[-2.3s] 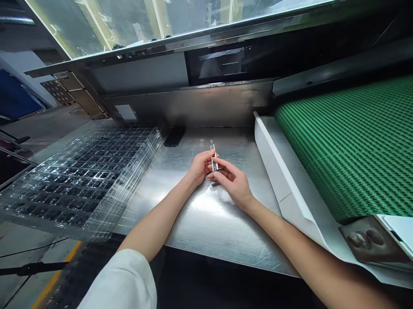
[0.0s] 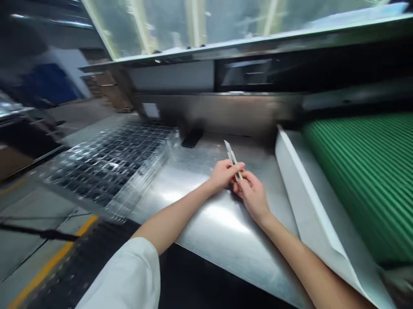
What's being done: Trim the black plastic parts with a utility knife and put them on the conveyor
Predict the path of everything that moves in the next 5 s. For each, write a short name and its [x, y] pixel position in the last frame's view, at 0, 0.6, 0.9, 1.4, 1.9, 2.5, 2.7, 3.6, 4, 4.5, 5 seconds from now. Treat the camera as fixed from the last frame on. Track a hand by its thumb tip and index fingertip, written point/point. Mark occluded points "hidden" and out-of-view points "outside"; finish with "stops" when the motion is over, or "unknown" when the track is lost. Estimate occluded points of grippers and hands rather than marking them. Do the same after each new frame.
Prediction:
left hand: [249, 163]/[243, 173] [248, 163]/[241, 172] [249, 164]/[241, 173] [246, 160]/[240, 171] [244, 156]/[239, 169] [238, 154]/[235, 165] [236, 152]/[234, 164] [243, 155]/[238, 169] [246, 154]/[239, 171] [231, 147]/[232, 159] [233, 147]/[233, 158]
right hand: [238, 179]/[237, 183] [234, 181]/[234, 179] [234, 180]/[235, 179] [230, 179]/[233, 180] [230, 180]/[232, 180] [231, 177]/[232, 170] [233, 176]/[232, 167] [230, 180]/[232, 167] [230, 182]/[233, 169] [233, 179]/[235, 166] [236, 176]/[231, 172]

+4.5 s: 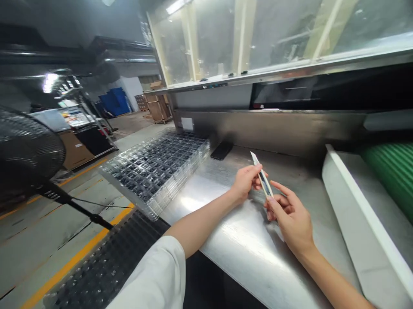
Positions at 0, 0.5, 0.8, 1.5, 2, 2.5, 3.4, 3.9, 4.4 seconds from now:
cream utility knife: [263, 179] [263, 176] [263, 176] [259, 176] [262, 176] [270, 181] [274, 181] [271, 179] [275, 183]
left hand: [264, 164]/[265, 176] [267, 164]/[266, 176] [265, 163]/[264, 174] [258, 161]/[258, 172] [267, 164]/[263, 177] [276, 175]/[270, 185] [288, 187]/[274, 192] [286, 184]/[273, 189] [292, 188]/[276, 192]
right hand: [266, 197]/[268, 184] [270, 194]/[263, 190] [270, 198]/[262, 187] [267, 197]/[261, 188] [265, 197]/[258, 193] [269, 200]/[262, 199] [271, 201]/[269, 204] [272, 199]/[269, 203] [275, 203]/[272, 205]

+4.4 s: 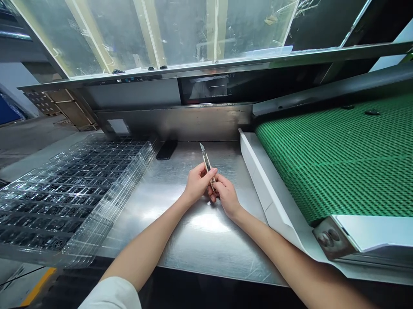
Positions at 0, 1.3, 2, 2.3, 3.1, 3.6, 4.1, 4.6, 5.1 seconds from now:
cream utility knife: [209, 168] [203, 164] [203, 165] [207, 166] [202, 168] [207, 169] [212, 176] [211, 170] [212, 178]
left hand: [219, 169]/[212, 175] [211, 162]/[205, 169] [212, 165]/[206, 171] [215, 168]/[210, 174] [208, 161]/[203, 170] [212, 163]/[205, 170] [217, 168]/[209, 176] [220, 166]/[208, 178] [226, 152]/[220, 163]
right hand: [212, 184]/[211, 187] [213, 189]/[205, 179] [210, 188]/[206, 171] [213, 187]/[211, 168] [207, 181]/[205, 166] [205, 182]/[207, 168] [208, 182]/[206, 179] [210, 178]/[209, 181] [202, 194]/[206, 191]

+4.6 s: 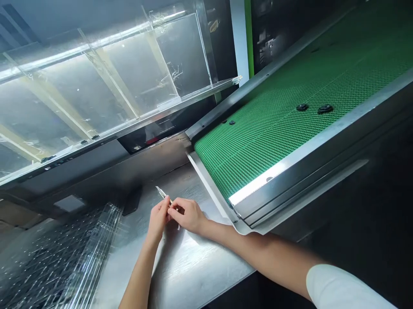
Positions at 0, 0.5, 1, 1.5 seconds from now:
cream utility knife: [168, 202] [177, 207] hidden hidden
left hand: [172, 196]/[170, 211] [167, 184]/[169, 194] [238, 120]/[228, 122] [226, 120]/[222, 121]
right hand: [170, 210]/[171, 213] [172, 228]/[177, 223] [167, 238]/[175, 234] unknown

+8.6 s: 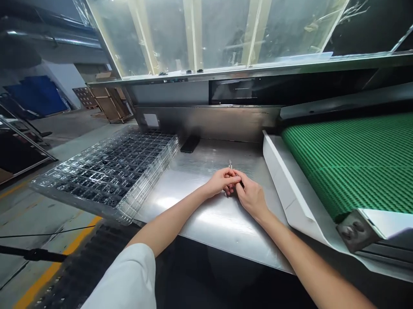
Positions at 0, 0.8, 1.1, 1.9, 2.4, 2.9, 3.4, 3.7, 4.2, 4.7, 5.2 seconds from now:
cream utility knife: [231, 173] [231, 173] [231, 173] [231, 173] [231, 173] [231, 173] [231, 175] [232, 172] [239, 169] [233, 172] [232, 171]
small black plastic part: hidden [223, 178] [219, 172] [222, 174] [222, 174] [224, 173] [221, 168] [218, 167] [216, 165] stops
small black plastic part: [241, 183] [235, 173] hidden hidden hidden hidden [240, 175] hidden hidden hidden hidden
left hand: [245, 178]/[235, 179] [229, 166]/[231, 174] [222, 158]/[229, 167] [229, 165]/[224, 170] [228, 165]/[231, 163] [229, 164]/[232, 167] [225, 163]/[226, 164] [220, 162]/[222, 162] stops
right hand: [238, 181]/[231, 171] [231, 172]/[229, 165] [227, 161]/[228, 156] [229, 169]/[222, 164] [230, 165]/[228, 169] [229, 168]/[228, 177] [230, 171]/[232, 170] [234, 176]/[235, 176] [238, 173]/[233, 163] [228, 167]/[233, 178] [229, 167]/[234, 177]

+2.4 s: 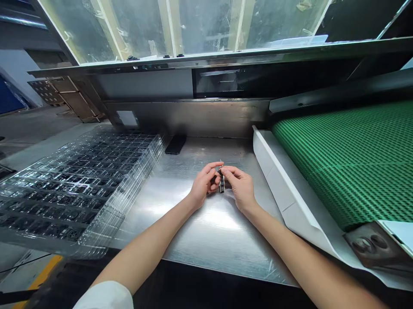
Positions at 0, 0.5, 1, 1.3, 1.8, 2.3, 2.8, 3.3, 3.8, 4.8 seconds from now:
cream utility knife: [222, 179] [222, 179] [222, 176] [224, 173] [232, 170] [225, 174] [224, 173] [226, 172] [225, 172] [223, 177]
small black plastic part: [214, 179] [216, 178] [212, 172] [208, 170] [206, 169] [208, 168] [207, 166] [208, 166] [208, 167] [211, 176]
left hand: [220, 168]/[223, 165] [221, 167]/[223, 169] [216, 166]/[217, 166] [210, 164]/[212, 164] [208, 164]/[211, 162] [209, 164]/[212, 162] [208, 162]/[210, 162] [209, 162]/[211, 162] [209, 163]/[212, 162] [211, 170]/[210, 167]
right hand: [222, 169]/[219, 171] [221, 171]/[220, 181] [221, 173]/[224, 171] [226, 177]/[227, 177] [230, 175]/[224, 165] [219, 170]/[225, 181] [220, 170]/[226, 180] [221, 170]/[226, 179] [222, 169]/[227, 180] [219, 177]/[216, 177]

